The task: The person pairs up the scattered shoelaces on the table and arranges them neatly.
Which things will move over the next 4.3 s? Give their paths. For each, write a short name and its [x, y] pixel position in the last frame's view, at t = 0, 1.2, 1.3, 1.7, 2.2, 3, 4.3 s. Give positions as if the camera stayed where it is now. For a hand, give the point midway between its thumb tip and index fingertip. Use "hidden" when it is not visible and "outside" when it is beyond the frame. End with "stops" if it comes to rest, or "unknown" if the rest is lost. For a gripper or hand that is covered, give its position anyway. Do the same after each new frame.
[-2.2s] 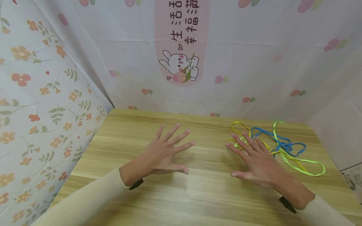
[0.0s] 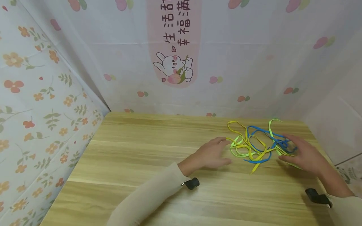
tangled bunch of yellow, blue and green shoelaces: [265, 144] [262, 145] [261, 145] [256, 146] [245, 150] [226, 158] [200, 176]
neon green shoelace: [240, 148] [242, 146] [241, 146] [237, 148] [227, 151] [206, 160] [178, 183]
left hand: [233, 151] [254, 169] [253, 169] [247, 169] [235, 172] [211, 181] [179, 209]
right hand: [283, 146] [274, 148] [273, 149] [267, 151] [257, 155] [240, 164] [217, 186]

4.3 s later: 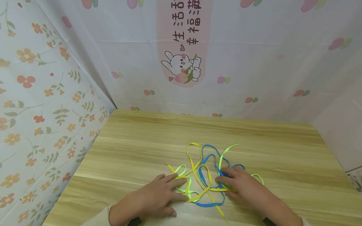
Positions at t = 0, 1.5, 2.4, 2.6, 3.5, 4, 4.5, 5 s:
neon green shoelace: [184, 183] [177, 186] [177, 187] [177, 187] [179, 188] [183, 191] [193, 189] [204, 192]
left hand: [184, 209] [165, 179] [165, 184] [164, 185] [162, 182] [162, 175] [162, 172] [161, 168]
right hand: [222, 188] [215, 187] [191, 184] [192, 184] [202, 185] [223, 178] [249, 173] [267, 170]

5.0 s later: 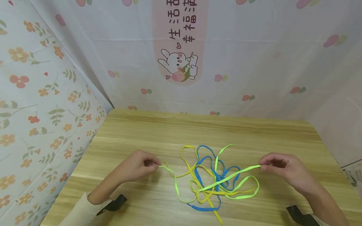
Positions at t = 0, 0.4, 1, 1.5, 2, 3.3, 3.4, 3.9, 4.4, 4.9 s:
neon green shoelace: [202, 190] [209, 189] [217, 187] [221, 185] [224, 169] [225, 156] [225, 155] [226, 154] [228, 152] [228, 151]
left hand: [159, 167] [151, 162] [146, 159] [143, 156] [140, 154] [134, 146] [134, 146] [133, 145] [133, 144] [130, 143]
right hand: [264, 167] [281, 167] [297, 169] [306, 169] [313, 167] [322, 165] [323, 164] [325, 164] [331, 163] [333, 162]

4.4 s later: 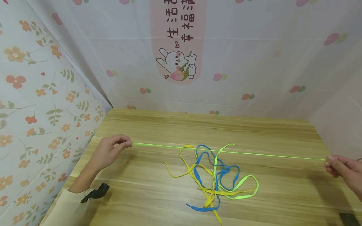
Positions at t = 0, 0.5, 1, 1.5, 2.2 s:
neon green shoelace: [227, 152] [228, 151] [226, 151] [224, 148] [224, 145]
left hand: [132, 144] [129, 143] [130, 144] [134, 141] [135, 138]
right hand: [331, 163] [333, 162] [327, 157] [320, 156] [320, 156]

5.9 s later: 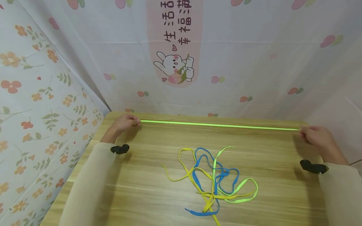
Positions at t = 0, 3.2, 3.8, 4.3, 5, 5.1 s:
neon green shoelace: [219, 126] [185, 131] stops

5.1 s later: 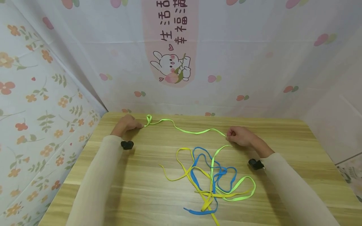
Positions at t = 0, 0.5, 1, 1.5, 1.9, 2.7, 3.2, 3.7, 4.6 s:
neon green shoelace: [182, 130] [182, 130] [187, 127] [194, 126] [205, 127] [208, 131] stops
left hand: [139, 125] [139, 124] [140, 124] [140, 126] [140, 126] [140, 126] [141, 126] [141, 127] [139, 132]
right hand: [230, 138] [231, 137] [239, 136] [256, 138] [272, 139] [278, 137] [277, 134] [276, 134] [278, 143]

